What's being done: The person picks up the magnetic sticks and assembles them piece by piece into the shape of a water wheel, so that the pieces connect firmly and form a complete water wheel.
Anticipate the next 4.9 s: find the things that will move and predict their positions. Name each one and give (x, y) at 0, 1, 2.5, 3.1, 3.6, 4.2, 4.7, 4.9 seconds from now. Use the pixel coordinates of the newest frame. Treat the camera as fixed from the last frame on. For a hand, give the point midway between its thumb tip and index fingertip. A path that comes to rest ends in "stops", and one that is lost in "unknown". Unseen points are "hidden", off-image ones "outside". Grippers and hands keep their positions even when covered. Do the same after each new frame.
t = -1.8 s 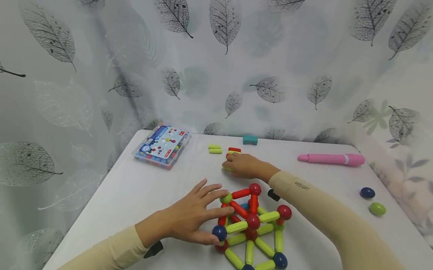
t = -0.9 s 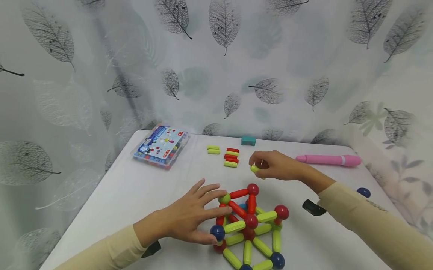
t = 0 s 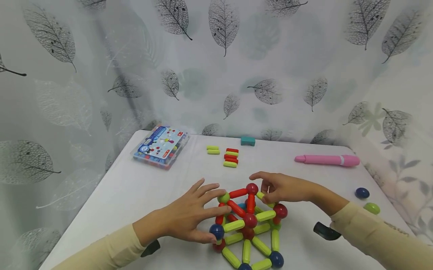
magnetic stick-and-ball water wheel structure: (248, 227) (249, 228) (244, 220) (244, 220) (244, 216) (244, 206) (242, 209) (242, 211)
yellow-green magnetic stick: (265, 199) (266, 200) (216, 203) (217, 203) (215, 203) (217, 217) (215, 228) (215, 231)
right hand: (257, 192) (271, 262) (274, 190) (279, 212) (274, 207) (276, 197) (274, 210) (274, 213)

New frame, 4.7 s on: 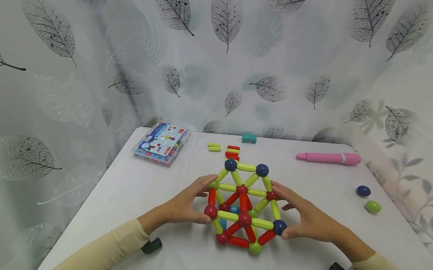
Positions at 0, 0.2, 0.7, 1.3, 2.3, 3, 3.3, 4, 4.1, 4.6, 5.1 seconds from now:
yellow-green magnetic stick: (217, 226) (217, 228) (217, 231) (217, 233) (217, 236) stops
left hand: (218, 197) (218, 201) (217, 207) (220, 205) (224, 190) (222, 191) (222, 191) (232, 184) (232, 184) (240, 185) (235, 185)
right hand: (276, 208) (276, 211) (277, 213) (276, 212) (273, 199) (268, 198) (268, 197) (256, 188) (256, 187) (256, 184) (259, 183)

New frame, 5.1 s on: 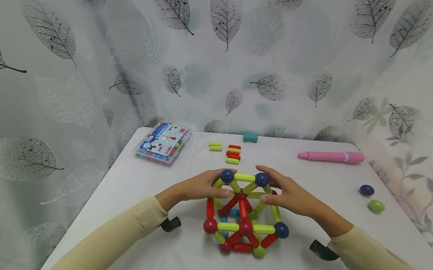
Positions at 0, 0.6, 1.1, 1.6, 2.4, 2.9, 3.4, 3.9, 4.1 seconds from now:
left hand: (235, 184) (217, 192) (218, 196) (218, 197) (217, 200) (217, 203) (214, 197) (214, 212) (215, 213)
right hand: (259, 183) (273, 196) (272, 195) (271, 197) (269, 201) (271, 204) (274, 202) (281, 217) (280, 217)

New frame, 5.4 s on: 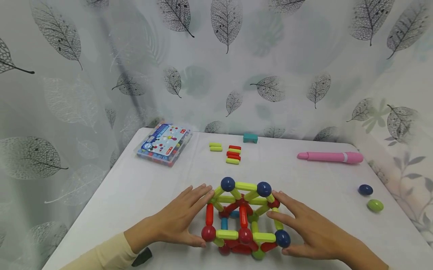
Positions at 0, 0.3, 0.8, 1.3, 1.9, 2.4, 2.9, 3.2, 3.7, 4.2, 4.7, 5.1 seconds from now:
magnetic stick-and-ball water wheel structure: (244, 218) (244, 217) (242, 201) (240, 198) (241, 197) (240, 197) hidden hidden hidden (240, 197) stops
yellow-green magnetic stick: (219, 241) (218, 240) (218, 222) (217, 219) (217, 218) (216, 218) hidden hidden hidden (216, 217) stops
red magnetic stick: (235, 147) (235, 147) (235, 147) (235, 147) (235, 147) (235, 147) (234, 147) (233, 146) (232, 146) (232, 147) (248, 129) (264, 132)
left hand: (213, 218) (216, 222) (216, 207) (215, 204) stops
right hand: (275, 232) (274, 232) (270, 215) (270, 211) (289, 189) (243, 151) (234, 150) (234, 153) (232, 146) (234, 146) (250, 126) (266, 128)

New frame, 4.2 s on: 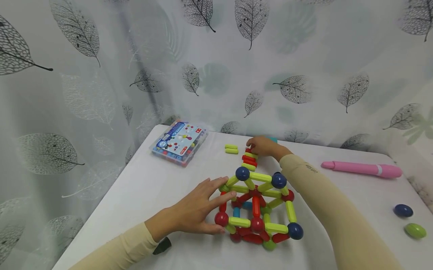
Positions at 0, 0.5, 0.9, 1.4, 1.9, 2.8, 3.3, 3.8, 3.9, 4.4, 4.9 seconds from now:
red magnetic stick: (250, 151) (269, 133) (288, 139) (309, 183) (279, 215) (271, 221) stops
dark blue magnetic ball: (403, 211) (403, 211) (403, 211) (403, 211) (403, 211) (403, 211) (403, 211) (402, 208) (400, 207) (337, 184) (280, 207)
right hand: (251, 149) (270, 129) (290, 133) (306, 176) (279, 208) (290, 210) (406, 194) (400, 207) (397, 204) (337, 184) (279, 206)

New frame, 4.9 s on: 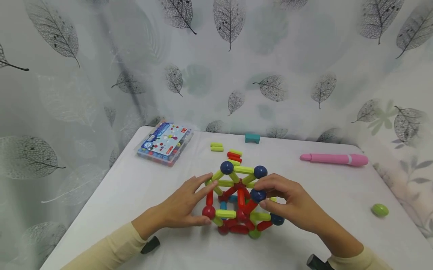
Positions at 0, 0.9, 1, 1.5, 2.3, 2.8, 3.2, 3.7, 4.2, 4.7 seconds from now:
yellow-green magnetic stick: (235, 163) (235, 163) (235, 163) (235, 163) hidden hidden hidden hidden (251, 144) (286, 159)
right hand: (259, 195) (269, 175) (272, 156) (242, 145) (231, 167) (232, 170) (231, 170) (235, 164) (253, 148) (287, 159)

